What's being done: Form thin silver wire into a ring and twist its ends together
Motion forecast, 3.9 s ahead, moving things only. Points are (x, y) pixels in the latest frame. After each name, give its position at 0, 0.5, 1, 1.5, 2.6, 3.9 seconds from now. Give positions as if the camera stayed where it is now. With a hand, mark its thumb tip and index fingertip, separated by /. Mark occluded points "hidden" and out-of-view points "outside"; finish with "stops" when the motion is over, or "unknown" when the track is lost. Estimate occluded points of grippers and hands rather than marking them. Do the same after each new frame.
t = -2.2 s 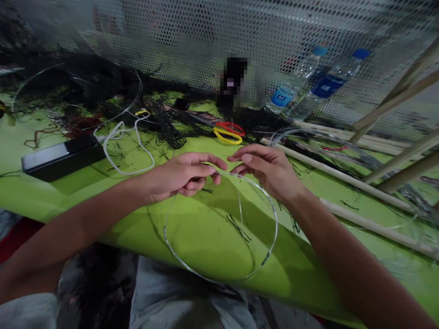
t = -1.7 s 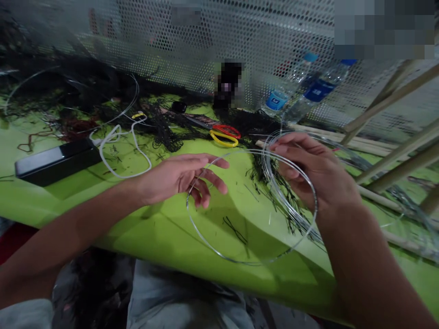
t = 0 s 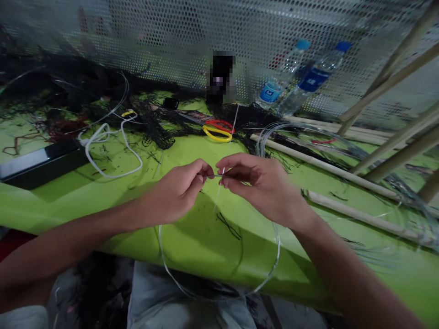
silver wire ring: (219, 238) (211, 233) (214, 233) (212, 229) (201, 231) (203, 231)
short thin binding wire: (224, 171) (215, 176) (211, 173) (220, 167) (214, 163) (215, 166)
left hand: (205, 174)/(210, 179) (207, 177)/(207, 182) (209, 175)/(214, 180) (220, 174)/(222, 165) (214, 169)/(212, 170) (214, 179)/(210, 172)
right hand: (222, 180)/(215, 170) (212, 185)/(211, 175) (214, 175)/(223, 150) (219, 167)/(216, 166) (208, 177)/(207, 172) (215, 166)/(213, 166)

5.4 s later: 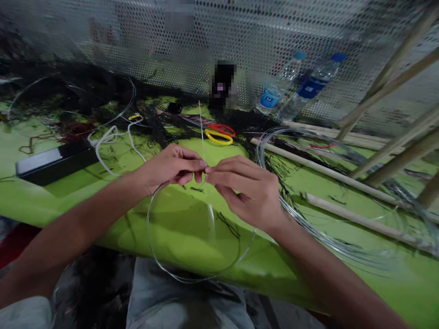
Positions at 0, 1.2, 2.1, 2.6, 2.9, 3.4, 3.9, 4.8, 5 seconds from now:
silver wire ring: (202, 227) (209, 222) (211, 225) (214, 225) (215, 225) (221, 228) (215, 227) (209, 222) (208, 224)
short thin binding wire: (205, 170) (210, 164) (212, 166) (216, 165) (219, 165) (216, 162) (215, 163) (213, 161) (211, 160)
left hand: (212, 168)/(205, 173) (213, 168)/(212, 172) (214, 167)/(212, 176) (215, 166)/(215, 174) (216, 166)/(217, 172) (218, 169)/(218, 161) (224, 169)/(213, 160) (221, 169)/(210, 156) (217, 165)/(212, 153)
right hand: (215, 180)/(202, 185) (210, 176)/(217, 174) (212, 172)/(213, 182) (213, 172)/(216, 182) (213, 171)/(219, 183) (220, 169)/(212, 176) (218, 170)/(208, 167) (217, 167)/(209, 160) (220, 167)/(208, 164)

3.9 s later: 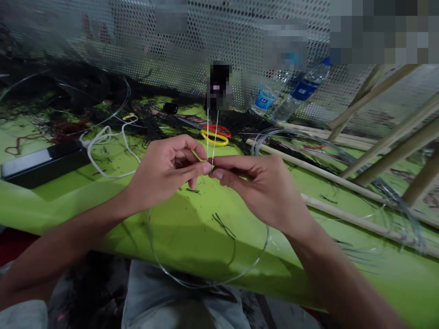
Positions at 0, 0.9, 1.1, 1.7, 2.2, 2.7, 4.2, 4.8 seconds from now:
short thin binding wire: (209, 164) (207, 162) (205, 161) (205, 166) (208, 171) (212, 174) (206, 178) (208, 181)
left hand: (217, 170)/(207, 162) (215, 170)/(204, 158) (211, 166)/(207, 154) (209, 167)/(207, 156) (209, 168)/(210, 167) (206, 176)/(215, 172) (208, 176)/(207, 190) (210, 177)/(200, 189)
right hand: (212, 171)/(202, 168) (211, 168)/(203, 161) (214, 169)/(202, 165) (205, 170)/(206, 172) (201, 176)/(211, 172) (204, 180)/(206, 175) (207, 177)/(204, 173) (209, 182)/(205, 180)

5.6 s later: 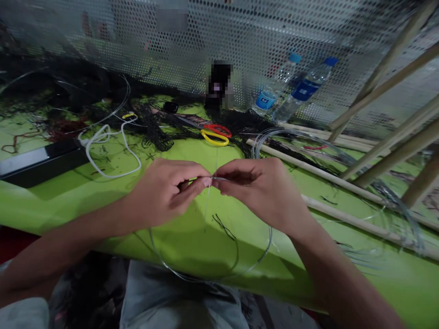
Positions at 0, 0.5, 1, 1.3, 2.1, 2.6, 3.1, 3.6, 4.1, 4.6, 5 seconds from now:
silver wire ring: (210, 230) (206, 229) (206, 232) (203, 233) (201, 240) (203, 231) (199, 231) (198, 234) (198, 235) (198, 233) (194, 230)
short thin binding wire: (212, 179) (209, 177) (210, 177) (209, 183) (207, 189) (208, 180) (204, 178) (207, 180) (207, 185) (206, 181) (201, 177)
left hand: (210, 180)/(208, 187) (207, 178)/(201, 189) (205, 175)/(200, 187) (205, 177)/(199, 190) (205, 187)/(194, 203) (203, 181)/(199, 192) (203, 176)/(192, 192) (205, 177)/(197, 191) (202, 185)/(187, 199) (201, 180)/(196, 193) (198, 177)/(177, 191)
right hand: (212, 181)/(212, 184) (208, 184)/(202, 171) (208, 169)/(207, 178) (204, 182)/(208, 186) (218, 189)/(221, 199) (208, 185)/(207, 183) (215, 176)/(201, 181) (203, 177)/(211, 191) (213, 185)/(214, 196) (206, 186)/(201, 192) (213, 179)/(196, 177)

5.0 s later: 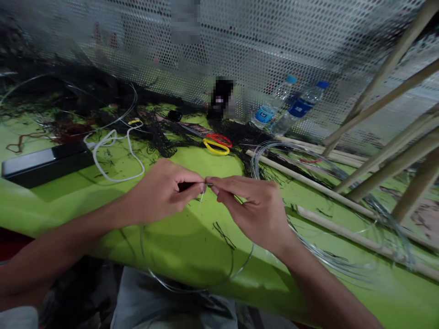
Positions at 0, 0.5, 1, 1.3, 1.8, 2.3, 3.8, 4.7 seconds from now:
short thin binding wire: (205, 186) (211, 190) (211, 197) (210, 195) (211, 189) (209, 190) (211, 188) (211, 191)
left hand: (202, 185)/(182, 199) (206, 190)/(198, 203) (207, 195)/(198, 207) (206, 194)/(196, 209) (209, 191)/(198, 204) (207, 189)/(196, 201) (205, 189)/(195, 200) (207, 191)/(198, 203)
right hand: (216, 188)/(201, 185) (208, 189)/(217, 201) (208, 198)/(216, 208) (217, 196)/(221, 210) (215, 187)/(212, 201) (215, 196)/(212, 188) (209, 190)/(204, 193) (207, 194)/(216, 207)

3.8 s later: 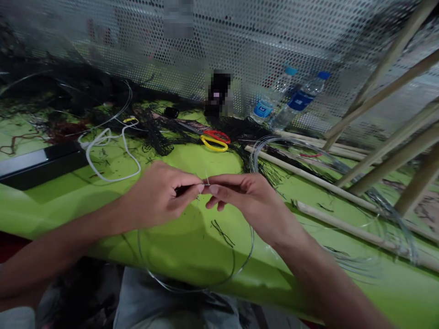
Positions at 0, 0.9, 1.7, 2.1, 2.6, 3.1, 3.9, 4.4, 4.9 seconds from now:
right hand: (204, 187)/(199, 191) (202, 191)/(212, 204) (207, 189)/(203, 200) (216, 187)/(201, 188) (206, 187)/(211, 200) (212, 189)/(215, 201) (214, 186)/(201, 180) (204, 186)/(213, 204) (216, 190)/(217, 205)

